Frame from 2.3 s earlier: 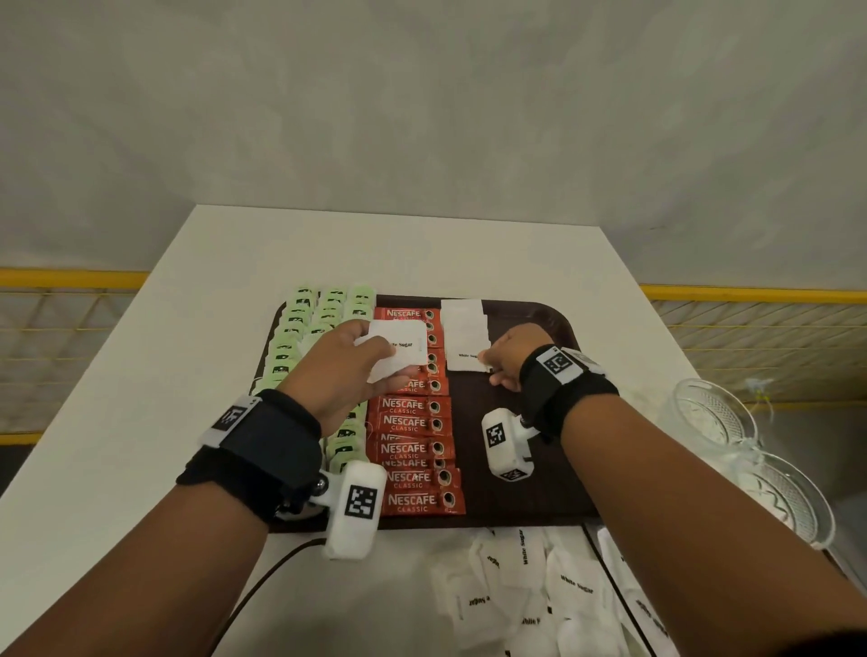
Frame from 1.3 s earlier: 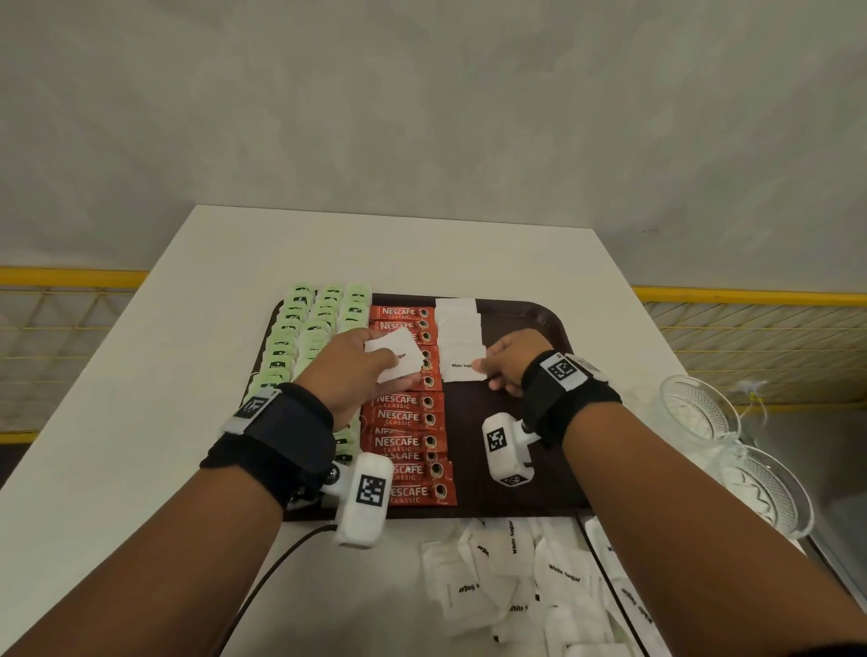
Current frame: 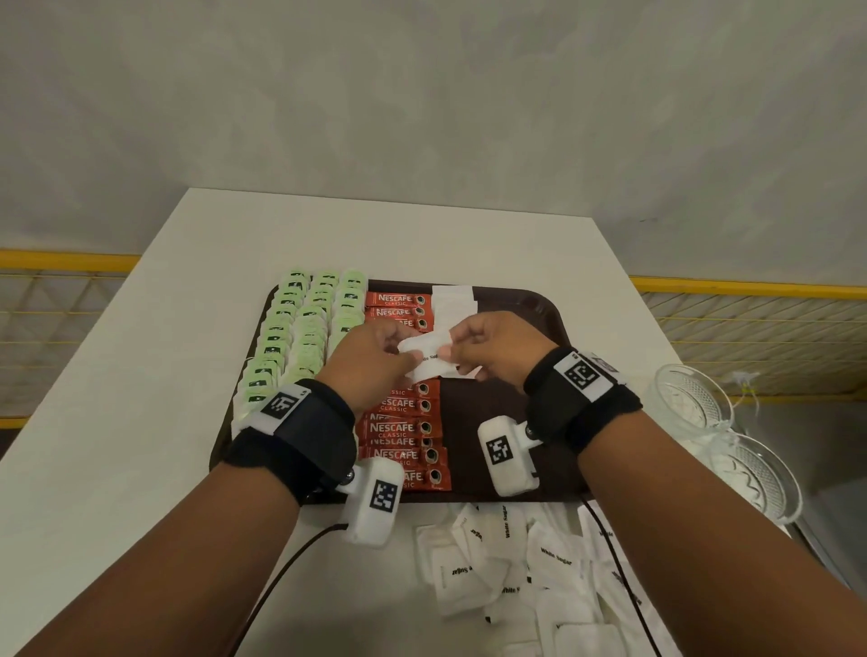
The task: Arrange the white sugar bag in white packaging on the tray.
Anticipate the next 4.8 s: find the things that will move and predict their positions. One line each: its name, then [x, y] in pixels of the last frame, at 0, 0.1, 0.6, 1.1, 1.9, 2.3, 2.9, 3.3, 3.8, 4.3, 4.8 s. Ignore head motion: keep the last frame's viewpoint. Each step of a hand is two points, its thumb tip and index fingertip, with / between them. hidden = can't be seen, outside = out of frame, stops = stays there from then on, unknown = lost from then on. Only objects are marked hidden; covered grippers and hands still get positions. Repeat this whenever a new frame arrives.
small stack of white sugar packets: [428, 352] [437, 354] [462, 369] stops
bunch of white sugar packets: hidden hidden hidden hidden hidden [443, 585] outside outside outside [519, 653] outside
left hand: [417, 352]/[419, 340] [424, 350]/[424, 337] [410, 345]/[412, 343] [481, 525]/[477, 522] [468, 600]/[423, 539] [449, 619]/[419, 545] outside outside outside outside/[501, 637] outside
right hand: [438, 349]/[445, 347] [448, 355]/[455, 351] [469, 363]/[487, 374] [559, 530]/[583, 529] outside/[581, 623] outside outside outside outside outside/[581, 632] outside

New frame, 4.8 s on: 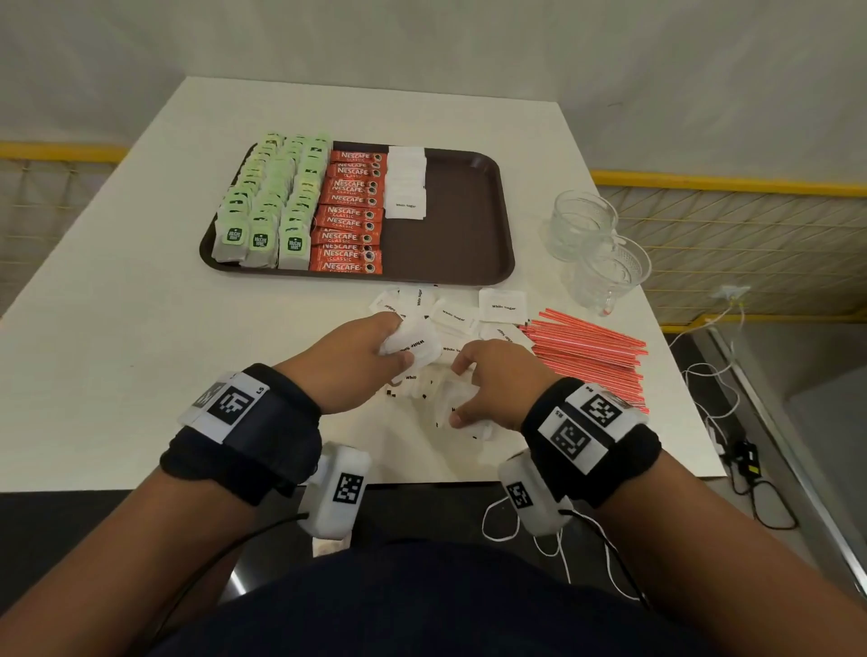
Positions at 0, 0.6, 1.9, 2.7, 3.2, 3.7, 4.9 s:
bunch of white sugar packets: [413, 344] [415, 350] [344, 178] [347, 171] [345, 167] [341, 173] [357, 196]
white sugar packet: hidden hidden [383, 198] [403, 207] hidden hidden hidden
white sugar packet: hidden hidden hidden hidden [402, 194] [404, 216] [403, 220]
left hand: [413, 348]/[404, 344] [400, 352]/[400, 353] [354, 181]/[358, 168] [347, 167]/[348, 157] [349, 161]/[350, 156] [338, 173]/[345, 167] [357, 196]/[357, 185]
right hand: [447, 420]/[453, 369] [447, 413]/[457, 383] [388, 199]/[398, 192] [406, 194]/[420, 189] [410, 196]/[415, 194] [404, 210]/[426, 215] [405, 197]/[426, 211]

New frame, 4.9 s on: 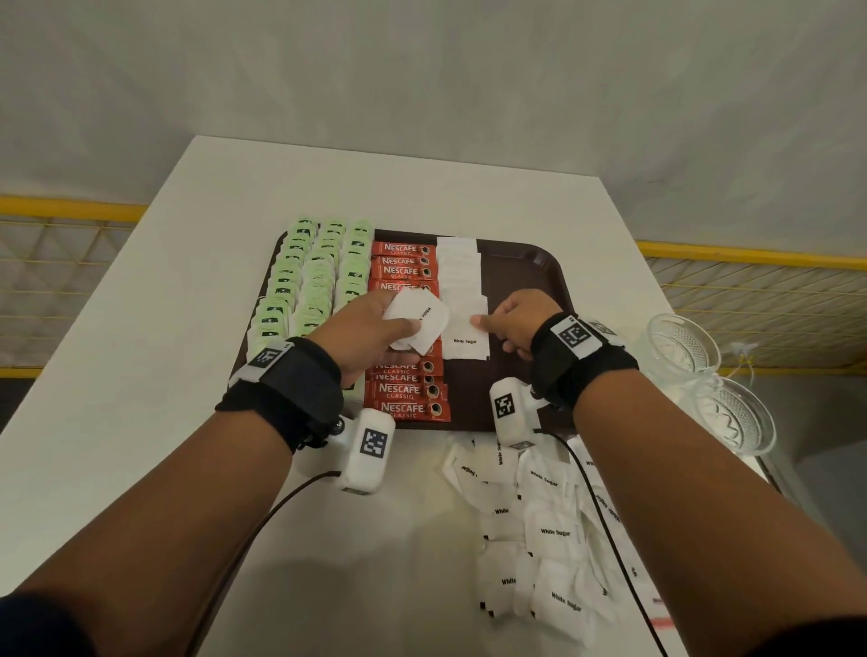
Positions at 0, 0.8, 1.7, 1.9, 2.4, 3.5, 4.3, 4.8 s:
bunch of white sugar packets: [417, 318] [415, 319] [405, 312] [402, 320] [417, 326] [426, 350] [478, 369] [472, 374]
white sugar packet: hidden hidden hidden hidden [444, 352] [469, 363] hidden hidden
left hand: [422, 323]/[415, 301] [424, 317]/[421, 304] [394, 312]/[403, 298] [396, 321]/[403, 307] [437, 340]/[420, 314] [413, 348]/[421, 338] [423, 340]/[427, 332] [434, 356]/[438, 353]
right hand: [470, 315]/[492, 330] [480, 341]/[477, 337] [484, 337]/[484, 335] [475, 343]/[485, 340] [446, 328]/[456, 328] [470, 328]/[478, 343] [491, 362]/[493, 367] [500, 362]/[508, 377]

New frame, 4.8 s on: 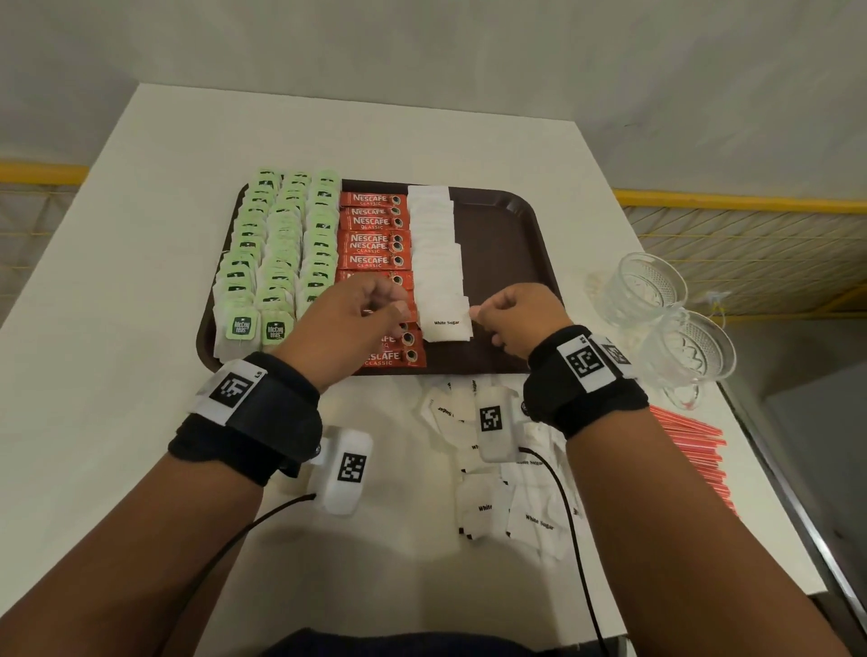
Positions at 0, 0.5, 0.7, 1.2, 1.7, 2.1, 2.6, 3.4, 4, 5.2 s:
bunch of white sugar packets: hidden [472, 398] [472, 398] [463, 401] [463, 404] [427, 387] [421, 357] [362, 298] [384, 302] [396, 236]
white sugar packet: hidden [519, 416] [518, 411] [510, 413] [499, 419] [498, 407] [458, 347] [452, 331] [450, 336] hidden
white sugar packet: hidden hidden hidden hidden hidden hidden hidden hidden [415, 312] [451, 345]
left hand: [405, 299]/[408, 296] [464, 405]/[442, 396] [476, 388]/[435, 376] [467, 420]/[434, 401] [465, 431]/[468, 417] [429, 402]/[429, 375] [426, 343]/[432, 319] [367, 299]/[357, 273] [397, 312]/[392, 280] [403, 245]/[409, 227]
right hand: [473, 306]/[482, 321] [544, 419]/[544, 401] [523, 426]/[532, 391] [515, 443]/[525, 406] [503, 439]/[515, 412] [499, 424]/[509, 408] [451, 366]/[459, 338] [454, 322]/[461, 317] [428, 290]/[439, 297] [423, 295]/[436, 286]

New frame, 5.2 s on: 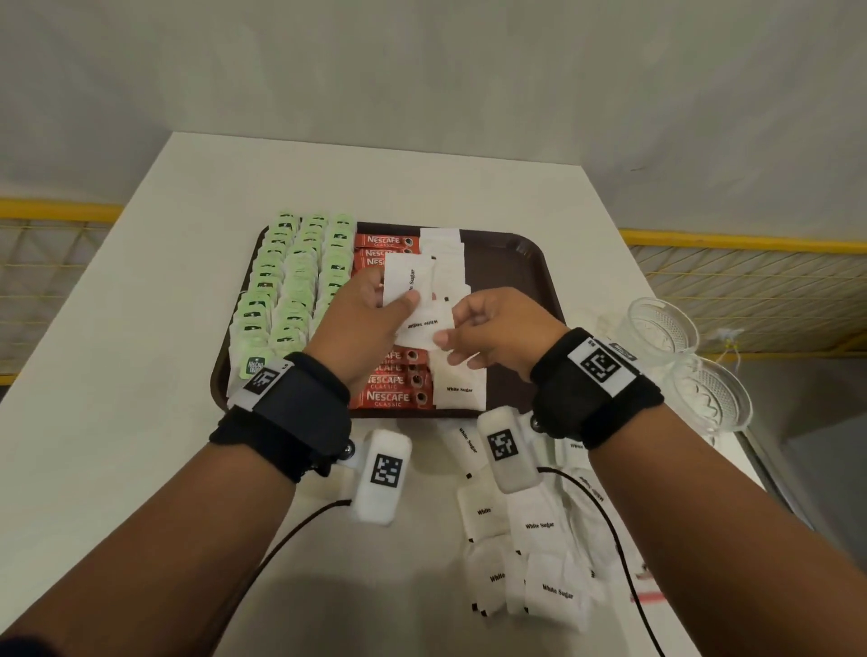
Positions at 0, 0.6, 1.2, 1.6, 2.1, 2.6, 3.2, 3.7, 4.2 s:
bunch of white sugar packets: [409, 282] [416, 215] [409, 208] [415, 228] [471, 230] [484, 253] stops
white sugar packet: [424, 325] [454, 236] [484, 243] [480, 243] hidden hidden hidden hidden hidden
left hand: [415, 291]/[421, 273] [430, 229]/[430, 212] [404, 202]/[407, 210] [411, 218]/[418, 229] [435, 214]/[434, 218] [429, 220]/[430, 225] [572, 389]/[565, 393] [579, 448]/[583, 437] [591, 460]/[572, 431]
right hand: [434, 340]/[447, 331] [461, 246]/[467, 242] [497, 244]/[498, 241] [491, 230]/[502, 236] [487, 226]/[491, 221] [493, 249]/[503, 252] [591, 392]/[608, 391] [629, 589]/[608, 497] [621, 589]/[601, 509]

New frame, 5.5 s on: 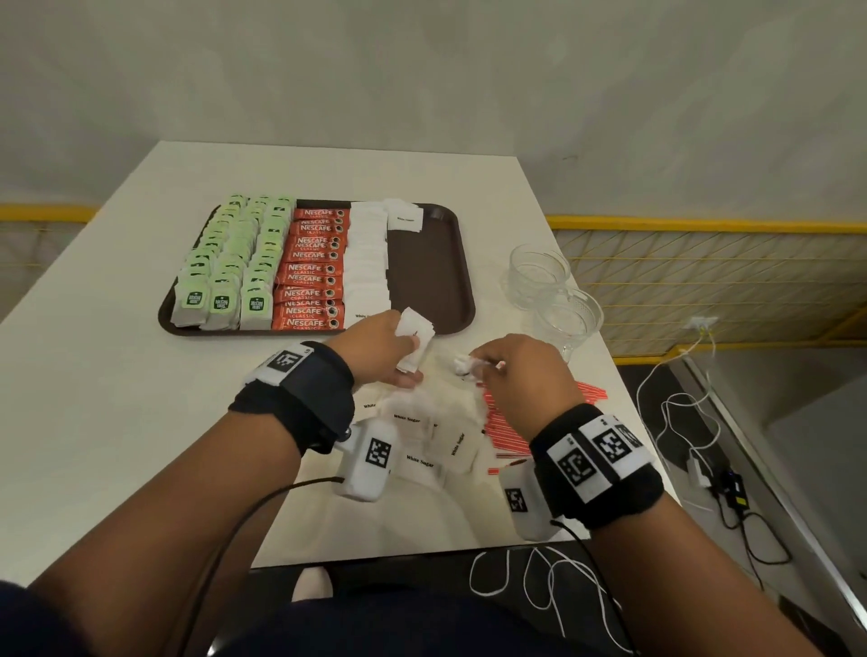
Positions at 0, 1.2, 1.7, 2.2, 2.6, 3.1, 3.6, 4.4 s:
bunch of white sugar packets: [413, 337] [334, 216] [341, 195] [339, 194] [327, 199] [328, 204] stops
white sugar packet: [465, 364] [357, 231] [362, 214] [370, 205] [411, 215] [406, 223] hidden hidden
left hand: [418, 342]/[417, 340] [345, 219]/[353, 207] [358, 205]/[363, 186] [358, 209]/[365, 188] [341, 201]/[340, 187] [339, 212]/[340, 193] [348, 199]/[341, 181] [352, 205]/[348, 192]
right hand: [478, 361]/[466, 365] [367, 230]/[378, 226] [361, 206]/[375, 206] [387, 204]/[387, 205] [426, 223]/[425, 218] [416, 224]/[423, 226] [399, 206]/[407, 202] [373, 193]/[384, 212]

